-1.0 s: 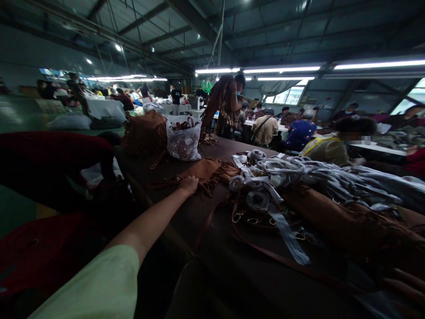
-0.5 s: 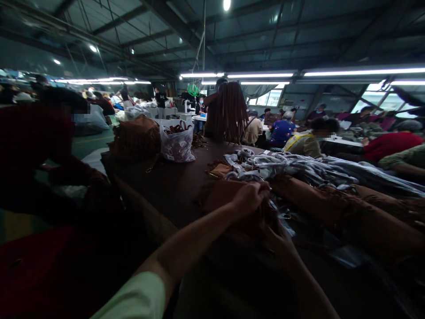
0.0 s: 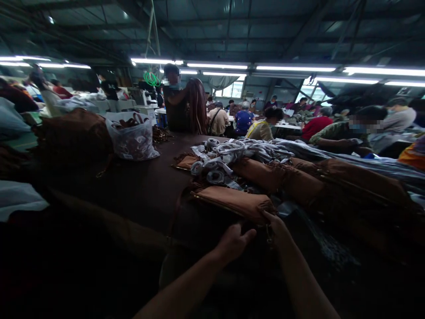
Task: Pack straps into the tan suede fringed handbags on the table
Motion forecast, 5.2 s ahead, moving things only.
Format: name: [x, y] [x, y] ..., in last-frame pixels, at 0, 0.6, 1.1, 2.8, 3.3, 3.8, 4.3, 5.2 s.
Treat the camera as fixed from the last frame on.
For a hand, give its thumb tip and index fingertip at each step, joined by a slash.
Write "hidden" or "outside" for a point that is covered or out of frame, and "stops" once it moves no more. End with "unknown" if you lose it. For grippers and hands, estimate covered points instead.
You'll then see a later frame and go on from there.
tan suede fringed handbag: [234, 204] [237, 208] [243, 207] [237, 199] stops
left hand: [256, 233]/[255, 228] [258, 244]/[259, 239] [203, 210]/[205, 210] [260, 217]/[263, 215] [260, 219]/[265, 214] [258, 221]/[256, 224] [255, 217]/[255, 217] [255, 216]/[255, 217]
right hand: [259, 209]/[255, 208] [265, 213]/[262, 212] [273, 215]/[272, 219] [261, 206]/[255, 202] [261, 208]/[256, 204] [254, 217]/[246, 210] [300, 212]/[299, 212] [318, 199]/[317, 198]

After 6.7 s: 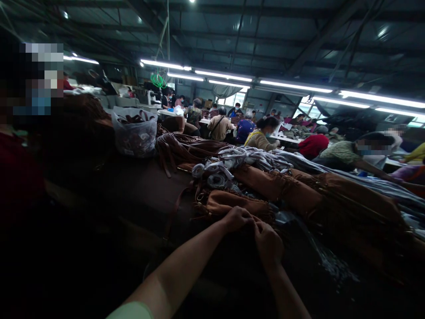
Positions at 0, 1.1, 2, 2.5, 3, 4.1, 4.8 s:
coiled strap in white wrapping: [198, 170] [198, 170] [205, 167] [220, 186] [211, 194] stops
thin plastic tag fastener: [254, 220] [248, 209] hidden hidden hidden hidden hidden
left hand: [255, 222]/[256, 221] [250, 209]/[250, 210] [209, 171]/[207, 168] [227, 198]/[226, 194] unknown
right hand: [255, 224]/[254, 226] [249, 211]/[248, 211] [252, 215]/[250, 215] [252, 215]/[250, 215] [255, 213]/[251, 215] [253, 215]/[255, 213] [266, 201]/[266, 201]

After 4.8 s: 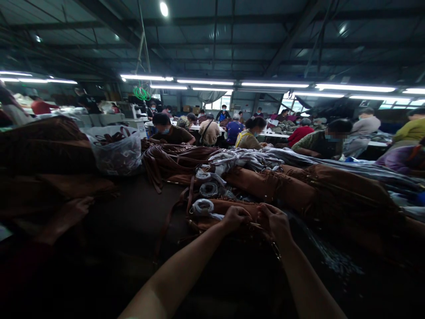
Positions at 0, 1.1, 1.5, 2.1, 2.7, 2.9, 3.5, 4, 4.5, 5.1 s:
tan suede fringed handbag: [231, 215] [230, 215] [230, 215] [229, 215] [230, 218] [227, 219] [224, 220] [236, 222] [241, 220] [234, 217]
coiled strap in white wrapping: [203, 207] [203, 207] [203, 207] [203, 207] [206, 203] [201, 207] [222, 214] [246, 207] [212, 251] hidden
left hand: [252, 219]/[252, 220] [251, 219]/[248, 214] [252, 220]/[248, 215] [250, 222]/[248, 215] [213, 204]/[211, 198] [199, 205]/[198, 204] [223, 213]/[222, 211] [222, 233]/[229, 222] [224, 210]/[227, 208] [224, 218]/[226, 218]
right hand: [260, 206]/[261, 205] [251, 217]/[249, 219] [251, 218]/[249, 221] [252, 220]/[251, 227] [251, 219]/[249, 213] [240, 218]/[237, 213] [237, 223]/[222, 213] [262, 221]/[256, 206] [234, 253]/[220, 243] [238, 231]/[236, 232]

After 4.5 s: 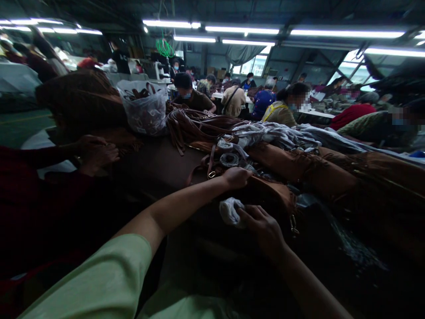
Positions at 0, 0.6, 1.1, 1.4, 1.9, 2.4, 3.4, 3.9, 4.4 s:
tan suede fringed handbag: [262, 192] [255, 189] [261, 191] [260, 194] [260, 196] [256, 192] [320, 155] hidden hidden
left hand: [245, 181]/[248, 179] [244, 187]/[246, 188] [245, 193]/[250, 187] [222, 185]/[221, 184] [217, 195]/[221, 188] [218, 191]/[221, 185] [219, 172]/[217, 167] [232, 194]/[230, 179] [233, 194]/[229, 180]
right hand: [251, 218]/[239, 207] [256, 201]/[252, 202] [260, 206]/[255, 200] [256, 214]/[255, 208] [220, 202]/[224, 205] unknown

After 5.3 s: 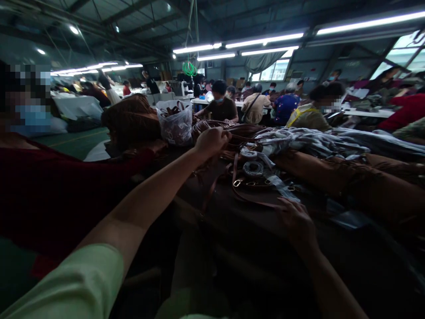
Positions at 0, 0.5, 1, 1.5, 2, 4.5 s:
tan suede fringed handbag: [216, 152] [275, 200] [280, 205] [286, 206] [297, 210] [278, 194]
left hand: [227, 138]/[223, 140] [294, 222]/[286, 230] [304, 251]/[297, 250] [239, 206]/[234, 205] [275, 211]/[272, 209] [314, 220]/[313, 220]
right hand: [282, 208]/[281, 197] [300, 214]/[298, 214] unknown

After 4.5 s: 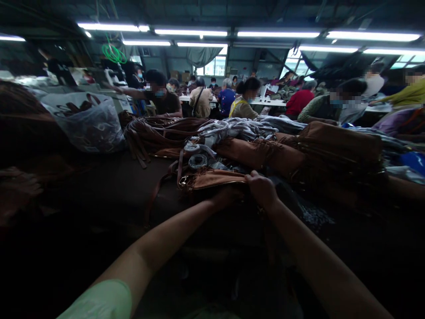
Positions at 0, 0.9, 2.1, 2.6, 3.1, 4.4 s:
thin plastic tag fastener: hidden hidden hidden [301, 176] [325, 165] [244, 197]
right hand: [249, 185]/[246, 184] [280, 189]/[280, 190] [283, 189]/[284, 190] [300, 179]/[301, 178] [319, 167]/[321, 166] [244, 199]/[245, 198]

